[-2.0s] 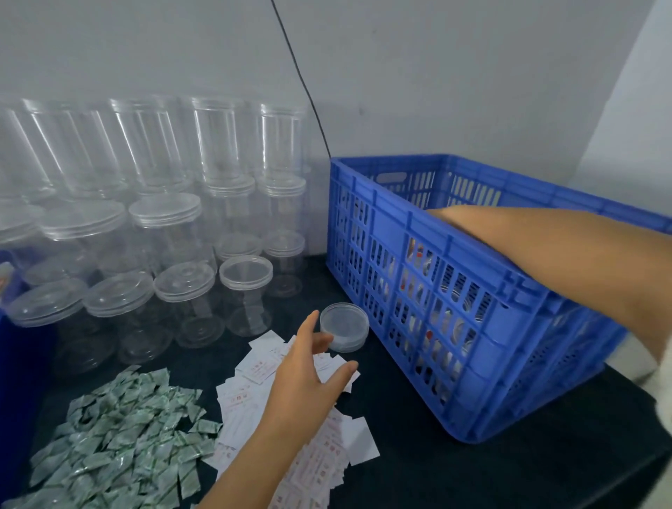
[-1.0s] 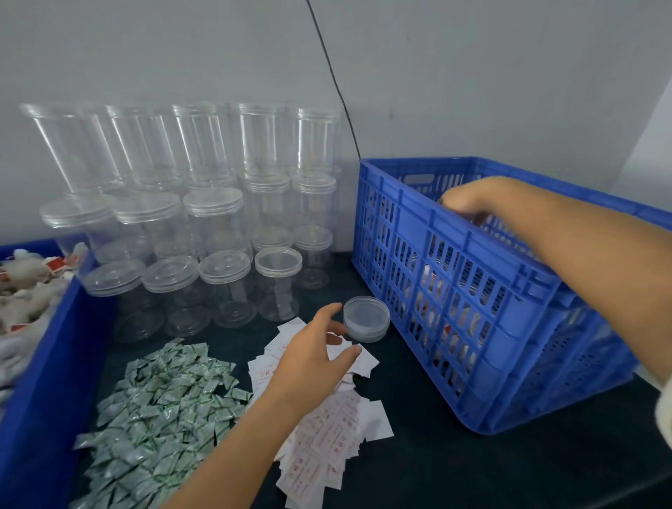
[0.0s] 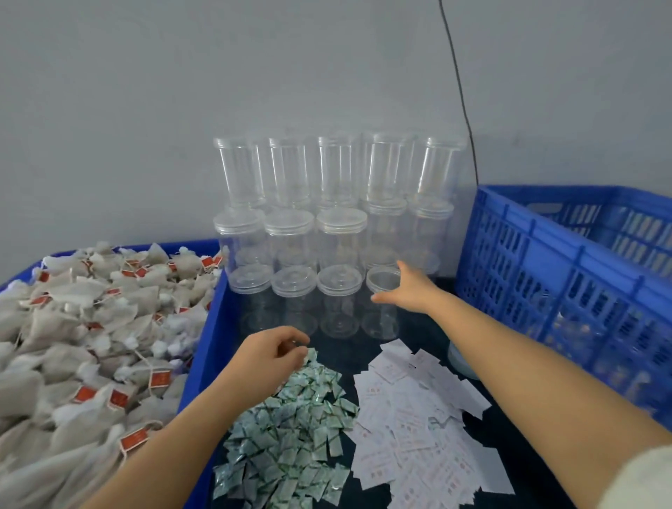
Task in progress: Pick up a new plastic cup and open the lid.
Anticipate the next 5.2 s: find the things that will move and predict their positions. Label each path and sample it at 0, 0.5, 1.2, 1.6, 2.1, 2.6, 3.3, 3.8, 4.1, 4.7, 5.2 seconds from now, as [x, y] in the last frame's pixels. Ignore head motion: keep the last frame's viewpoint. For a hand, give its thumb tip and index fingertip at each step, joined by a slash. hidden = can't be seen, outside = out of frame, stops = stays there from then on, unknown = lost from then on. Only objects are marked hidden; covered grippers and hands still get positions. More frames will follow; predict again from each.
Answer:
clear plastic cup: [382, 307] [380, 308] [361, 343] [343, 369] [350, 379] [347, 382] [357, 383] [360, 398] [360, 390] [359, 378] [357, 374]
clear plastic lid: [383, 278] [382, 278] [400, 327] [372, 372] [382, 383] [383, 376] [398, 396] [397, 398] [414, 377] [484, 346] [477, 344]
left hand: [305, 345]/[312, 342] [308, 352]/[313, 356] [334, 367]/[330, 327] [337, 436]/[343, 353] [314, 442]/[347, 355] [357, 434]/[345, 332] [319, 430]/[365, 359] [364, 447]/[367, 344] [364, 453]/[353, 345] [364, 436]/[348, 331] [364, 435]/[345, 330]
right hand: [368, 298]/[398, 261] [364, 292]/[391, 265] [373, 338]/[399, 296] [358, 338]/[348, 361] [370, 337]/[358, 374] [384, 410]/[350, 340] [397, 347]/[365, 416] [393, 442]/[366, 357] [412, 426]/[391, 353] [464, 347]/[500, 343] [458, 357]/[496, 335]

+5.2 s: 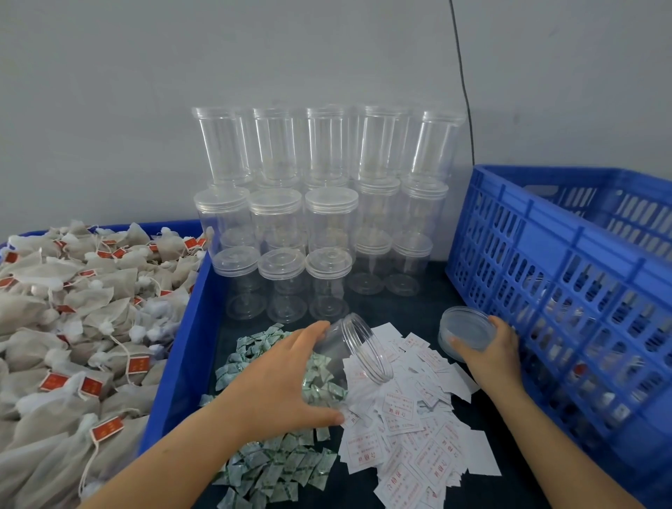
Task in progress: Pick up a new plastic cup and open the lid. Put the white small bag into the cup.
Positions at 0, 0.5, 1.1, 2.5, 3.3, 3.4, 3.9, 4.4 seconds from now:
clear plastic cup: [344, 359] [329, 335] [295, 364] [251, 428] [253, 425] [254, 424] [262, 427] [263, 430]
clear plastic lid: [467, 327] [454, 337] stops
white small bag with red tag: hidden hidden hidden hidden [161, 317] [194, 331] [252, 406] [266, 445]
left hand: [351, 421]/[332, 314] [358, 398]/[317, 307] [278, 314]/[262, 276] [56, 326]/[39, 318] [158, 310]/[159, 294] [191, 321]/[192, 307] [271, 388]/[274, 372] [264, 413]/[270, 429]
right hand: [448, 341]/[487, 318] [357, 353]/[378, 285] [264, 415]/[308, 321] [223, 487]/[262, 373] [229, 484]/[268, 373] [230, 482]/[270, 371] [229, 460]/[263, 362] [232, 474]/[265, 368]

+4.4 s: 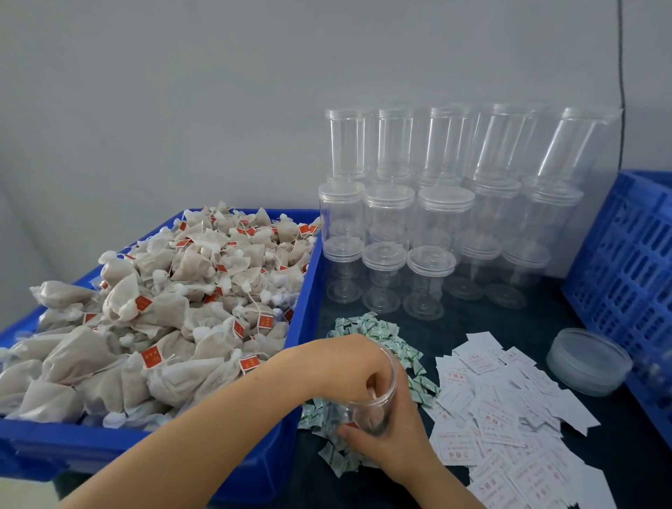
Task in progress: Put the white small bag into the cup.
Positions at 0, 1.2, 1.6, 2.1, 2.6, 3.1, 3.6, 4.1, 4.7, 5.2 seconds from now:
white small bag with red tag: hidden hidden hidden hidden [196, 289] [246, 245] [362, 334] [360, 373] [365, 394] [367, 401]
left hand: [370, 383]/[374, 398] [296, 298]/[300, 287] [197, 301]/[180, 272] [190, 300]/[170, 286] [202, 290]/[187, 285] [251, 248]/[241, 235] [374, 328]/[381, 313] [366, 359]/[377, 354] [367, 365]/[372, 372] [372, 366]/[382, 376]

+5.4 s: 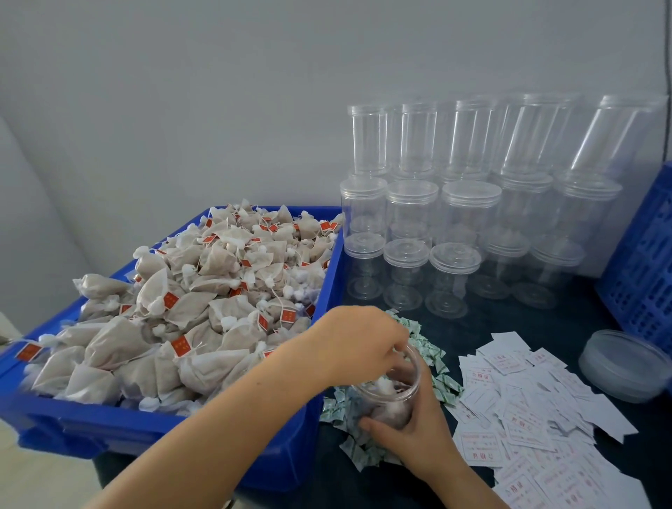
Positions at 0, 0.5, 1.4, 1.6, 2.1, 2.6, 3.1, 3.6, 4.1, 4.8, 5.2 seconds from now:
white small bag with red tag: hidden hidden hidden hidden [308, 273] [370, 309] [378, 358] [380, 376] [383, 392] stops
left hand: [405, 343]/[402, 345] [298, 279]/[303, 262] [272, 278]/[276, 272] [284, 272]/[286, 268] [296, 259]/[299, 259] [355, 288]/[359, 281] [388, 340]/[393, 340] [390, 354]/[395, 348] [393, 347]/[388, 351] [291, 270]/[298, 262] [294, 307]/[302, 287]

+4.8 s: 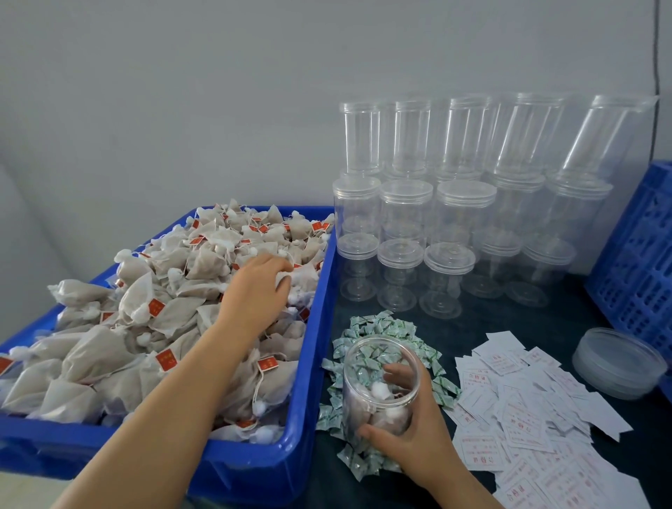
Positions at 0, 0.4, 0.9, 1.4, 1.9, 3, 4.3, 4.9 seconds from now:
white small bag with red tag: hidden hidden hidden [282, 293] [305, 282] [394, 342] [388, 386] [389, 386]
left hand: [284, 273]/[291, 264] [287, 311]/[294, 290] [283, 308]/[279, 300] [283, 278]/[274, 289] [299, 259]/[296, 268] [386, 332]/[384, 327] [401, 362]/[421, 352] [292, 278]/[283, 262]

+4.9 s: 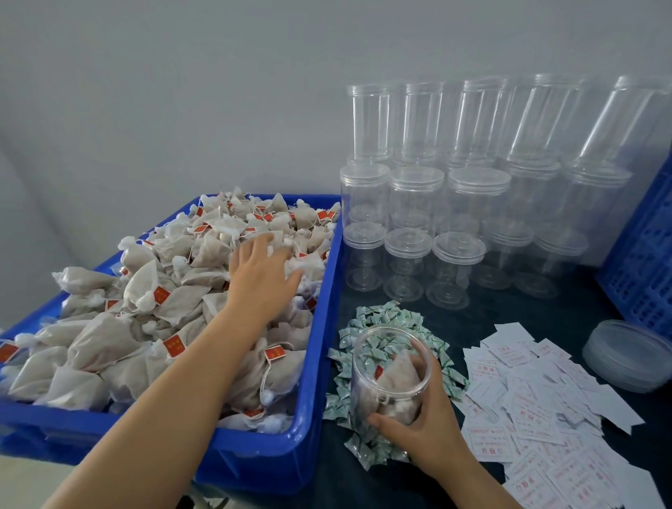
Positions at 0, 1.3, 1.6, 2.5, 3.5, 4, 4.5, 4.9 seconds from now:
white small bag with red tag: hidden [310, 246] [349, 260] [387, 340] [397, 364] [402, 376] [387, 377] [388, 376]
left hand: [299, 266]/[289, 250] [318, 254]/[304, 233] [353, 261]/[344, 250] [395, 352]/[389, 332] [425, 374]/[385, 385] [429, 417]/[374, 404] [416, 309]/[412, 324] [409, 307]/[410, 295]
right hand: [364, 433]/[406, 336] [361, 429]/[407, 336] [361, 427]/[406, 337] [361, 422]/[405, 333] [362, 418]/[406, 334] [369, 406]/[392, 353] [358, 408]/[398, 329] [359, 422]/[409, 330]

